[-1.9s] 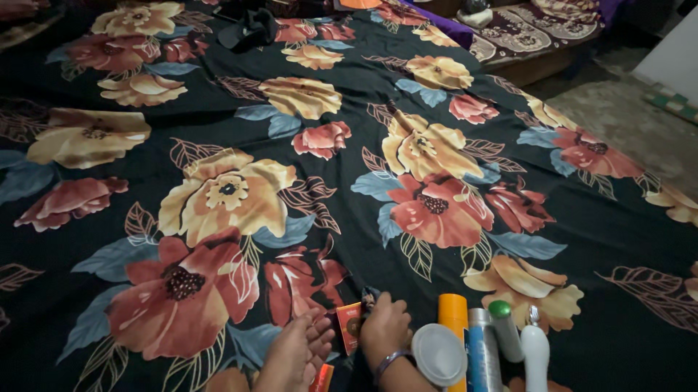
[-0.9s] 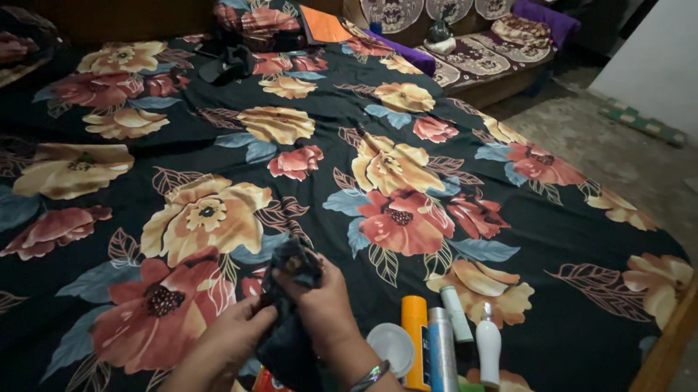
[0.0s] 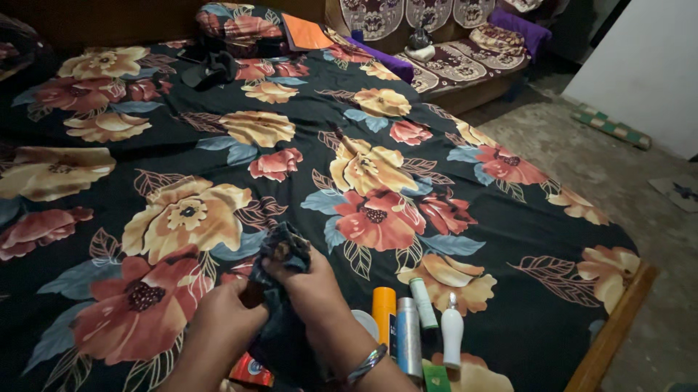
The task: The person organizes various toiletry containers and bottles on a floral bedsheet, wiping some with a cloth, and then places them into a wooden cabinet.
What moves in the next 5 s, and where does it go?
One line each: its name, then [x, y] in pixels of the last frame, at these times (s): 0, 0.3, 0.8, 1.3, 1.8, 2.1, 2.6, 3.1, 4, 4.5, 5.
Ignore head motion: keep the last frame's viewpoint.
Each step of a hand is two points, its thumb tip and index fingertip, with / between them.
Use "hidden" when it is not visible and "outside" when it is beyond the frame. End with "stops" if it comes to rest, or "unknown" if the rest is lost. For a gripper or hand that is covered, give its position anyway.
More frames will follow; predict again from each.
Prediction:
dark blue cloth: [282, 305] [276, 306] [265, 306] [265, 292] [291, 279] [323, 263] [337, 255] [338, 271] stops
small red cosmetic bottle: hidden hidden hidden hidden hidden [279, 264] [323, 246] stops
black chocolate tin with white lid: [365, 329] [365, 329] [365, 329] [365, 329] [365, 329] [365, 329] [365, 329] [341, 323] [277, 309] outside outside
left hand: [264, 306]/[260, 298] [259, 304]/[254, 310] [254, 308]/[252, 309] [228, 294]/[242, 291] [260, 283]/[265, 286] [296, 269]/[295, 274] [320, 268]/[316, 261] [334, 303]/[338, 293] [280, 316]/[254, 261] outside/[198, 273] outside/[248, 269]
right hand: [265, 263]/[269, 247] [258, 263]/[261, 252] [276, 285]/[268, 264] [241, 295]/[234, 266] [280, 271]/[277, 255] [322, 242]/[336, 221] [333, 274]/[341, 260] [342, 332]/[341, 313] [261, 337]/[283, 234] outside/[228, 293] outside/[270, 289]

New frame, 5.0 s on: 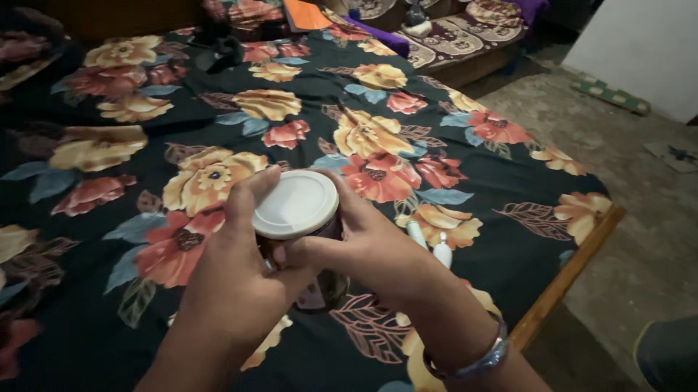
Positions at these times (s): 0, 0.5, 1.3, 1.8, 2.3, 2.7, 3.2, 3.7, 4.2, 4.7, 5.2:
black chocolate tin with white lid: [304, 240] [540, 238] outside outside hidden hidden hidden hidden hidden hidden hidden
left hand: [318, 257]/[275, 173] [500, 265]/[493, 172] outside outside unknown
right hand: [291, 248]/[290, 182] [528, 247]/[510, 172] outside unknown

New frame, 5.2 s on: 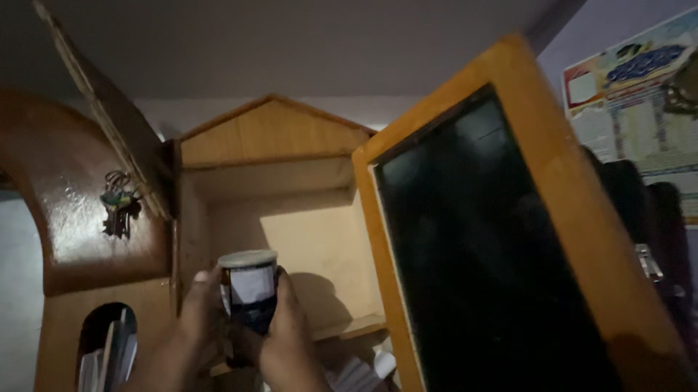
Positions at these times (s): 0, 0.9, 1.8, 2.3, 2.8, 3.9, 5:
black chocolate tin with white lid: [251, 305] [253, 287] [266, 277] [255, 280] [261, 278] [241, 283] [228, 274]
left hand: [205, 269]/[237, 266] [226, 272]/[246, 293] [235, 290]/[232, 290] [242, 301]/[242, 302] [242, 295]/[245, 292] [232, 319]/[237, 277] [257, 339]/[255, 303]
right hand: [234, 326]/[264, 268] [254, 304]/[270, 277] [243, 293]/[283, 260] [246, 297]/[260, 274] [249, 301]/[273, 275] [260, 312]/[262, 285] [267, 329]/[270, 305]

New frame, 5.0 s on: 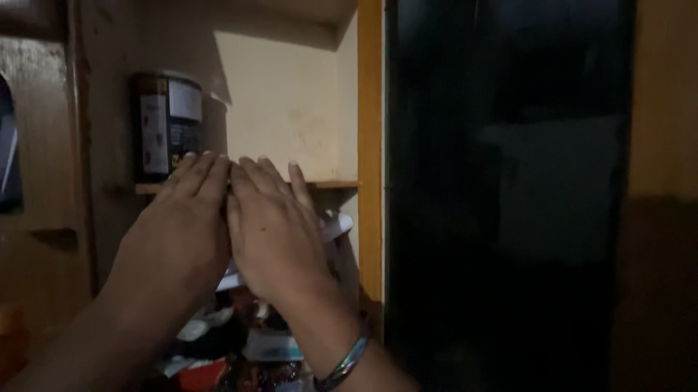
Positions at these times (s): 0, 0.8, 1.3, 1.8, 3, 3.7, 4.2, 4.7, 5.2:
left hand: [219, 209]/[216, 161] [233, 246]/[222, 196] [228, 265]/[205, 218] [168, 316]/[146, 282] unknown
right hand: [234, 197]/[238, 168] [250, 224]/[245, 196] [227, 237]/[216, 227] [149, 297]/[138, 272] unknown

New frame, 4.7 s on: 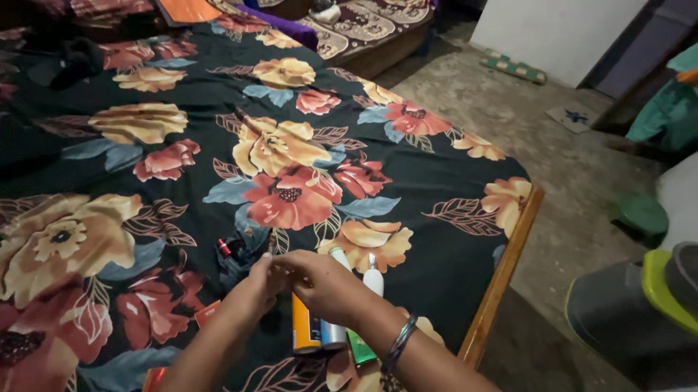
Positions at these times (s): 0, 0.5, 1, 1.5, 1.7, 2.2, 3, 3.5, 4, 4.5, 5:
orange spray can with black label: [305, 321] [305, 321] [306, 303] [283, 315] [268, 313] [251, 302] [324, 365] outside outside outside hidden
left hand: [257, 264]/[284, 264] [254, 265]/[278, 273] [257, 279]/[279, 287] [262, 292]/[267, 299] [253, 286]/[253, 293] [223, 282]/[254, 283] [260, 292]/[320, 271] [386, 334]/[434, 320] outside outside unknown
right hand: [293, 284]/[271, 262] [292, 294]/[297, 273] [295, 308]/[300, 269] [277, 332]/[295, 266] [269, 332]/[276, 268] [253, 327]/[259, 253] [328, 379]/[343, 282] outside/[479, 339] outside outside unknown

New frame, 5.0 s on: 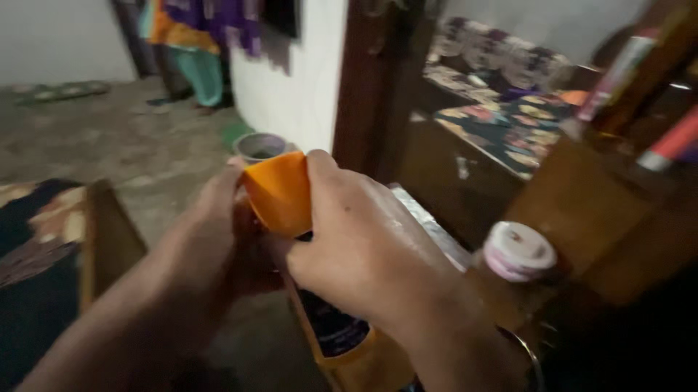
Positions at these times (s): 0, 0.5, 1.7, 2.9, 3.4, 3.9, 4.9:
orange spray can with black label: [309, 261] [545, 315] hidden hidden hidden hidden hidden
left hand: [236, 168]/[304, 202] [489, 171]/[533, 230] unknown
right hand: [296, 248]/[313, 192] [553, 299]/[593, 236] unknown

